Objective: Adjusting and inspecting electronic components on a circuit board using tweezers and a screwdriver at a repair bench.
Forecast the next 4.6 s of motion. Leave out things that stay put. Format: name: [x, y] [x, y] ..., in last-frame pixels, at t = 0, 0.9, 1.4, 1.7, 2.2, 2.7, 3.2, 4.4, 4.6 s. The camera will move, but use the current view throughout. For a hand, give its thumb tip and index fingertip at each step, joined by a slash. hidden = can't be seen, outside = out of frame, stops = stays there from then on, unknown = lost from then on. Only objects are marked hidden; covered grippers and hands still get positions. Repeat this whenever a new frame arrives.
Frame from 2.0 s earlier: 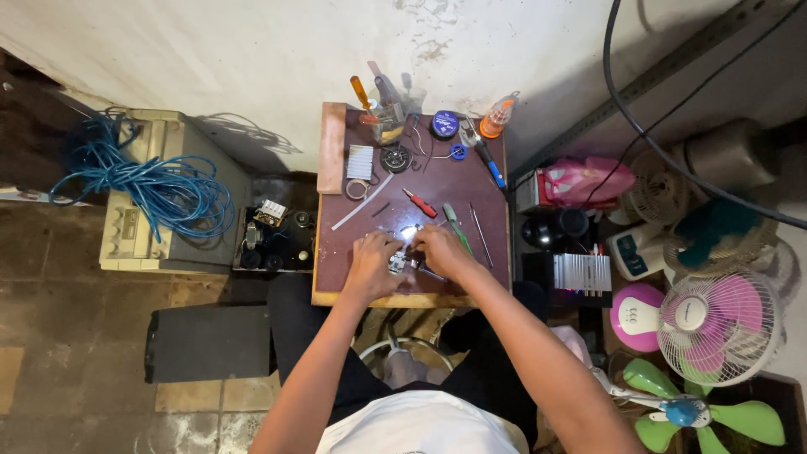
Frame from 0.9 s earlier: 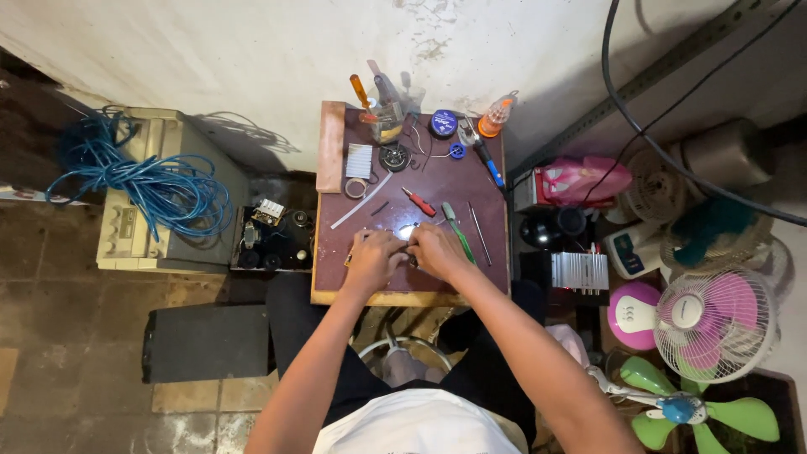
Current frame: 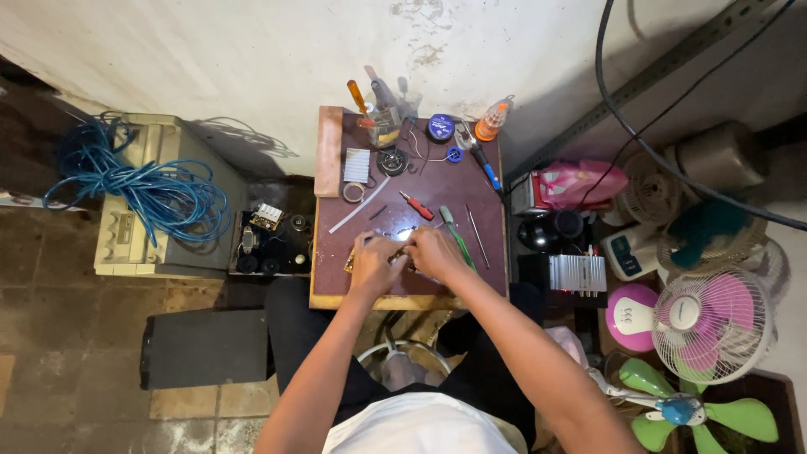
left hand: [406, 259]/[405, 245] [392, 256]/[399, 246] [399, 293]/[359, 234] [395, 290]/[352, 235] [395, 290]/[354, 235] [391, 294]/[349, 238] [397, 285]/[364, 245] [416, 255]/[417, 250] [415, 254]/[417, 250]
right hand: [409, 250]/[413, 250] [411, 245]/[413, 247] [416, 246]/[412, 249] [410, 248]/[410, 249] [409, 251]/[412, 251] [431, 243]/[430, 230] [433, 263]/[432, 253] [421, 251]/[426, 249] [420, 247]/[425, 247]

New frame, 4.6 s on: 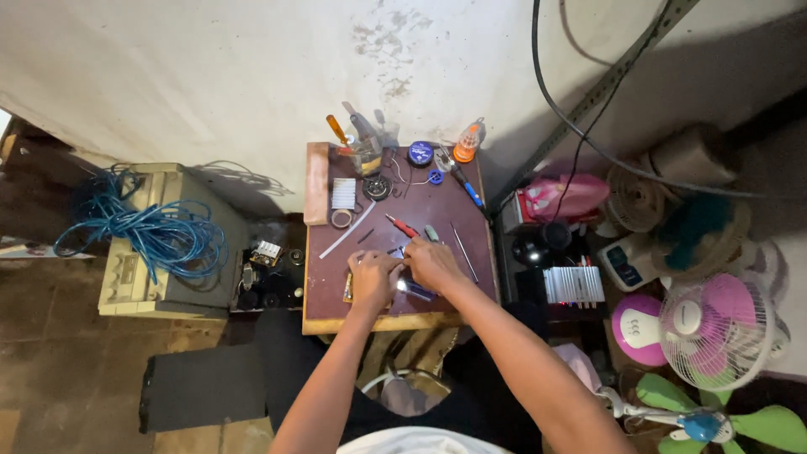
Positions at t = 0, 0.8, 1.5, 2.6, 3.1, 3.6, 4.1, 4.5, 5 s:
left hand: [402, 269]/[403, 264] [373, 256]/[382, 243] [373, 299]/[370, 259] [384, 288]/[381, 266] [414, 273]/[411, 259] [410, 271]/[412, 269] [406, 265]/[409, 263] stops
right hand: [405, 260]/[410, 260] [405, 253]/[407, 253] [452, 272]/[451, 268] [423, 246]/[426, 245] [440, 263]/[440, 255] [430, 277]/[429, 270] [428, 278]/[428, 270] [422, 275]/[422, 267] [421, 274]/[420, 266]

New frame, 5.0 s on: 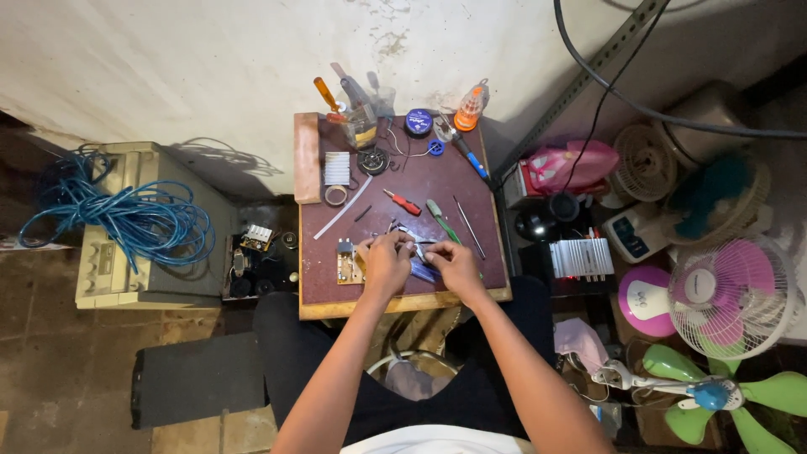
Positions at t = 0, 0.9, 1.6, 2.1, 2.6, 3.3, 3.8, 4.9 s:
short thin black wire: [424, 242] [421, 242] [416, 246] [413, 239] [413, 237] [408, 243] [406, 245] [399, 243]
left hand: [410, 246]/[413, 244] [411, 248]/[414, 243] [410, 252]/[415, 247] [407, 254]/[411, 239] [409, 251]/[409, 244] [395, 256]/[397, 253] stops
right hand: [427, 257]/[426, 248] [428, 250]/[426, 243] [421, 248]/[422, 241] [422, 249]/[418, 235] [422, 244]/[418, 233] [420, 250]/[418, 242] [413, 248]/[409, 243] [405, 248]/[405, 241]

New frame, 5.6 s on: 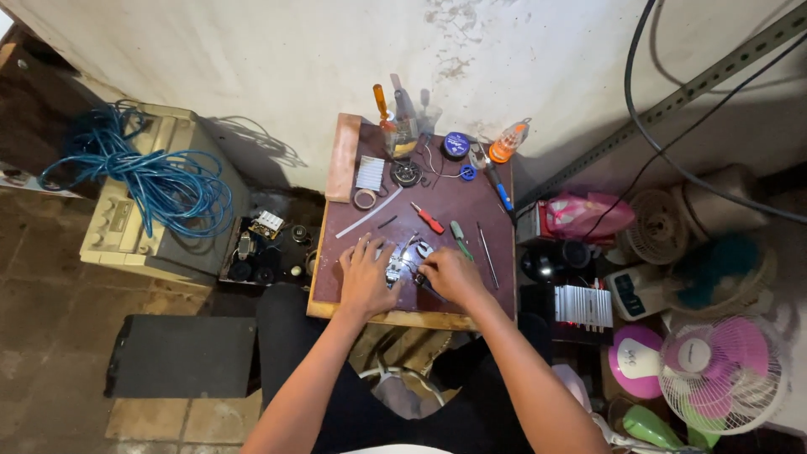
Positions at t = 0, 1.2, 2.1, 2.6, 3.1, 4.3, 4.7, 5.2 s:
left hand: [401, 283]/[393, 248] [401, 281]/[395, 250] [415, 264]/[413, 262] unknown
right hand: [421, 270]/[423, 268] [422, 260]/[419, 253] [429, 255]/[424, 250] [422, 261]/[420, 254] [422, 269]/[421, 263] [412, 257]/[411, 261] stops

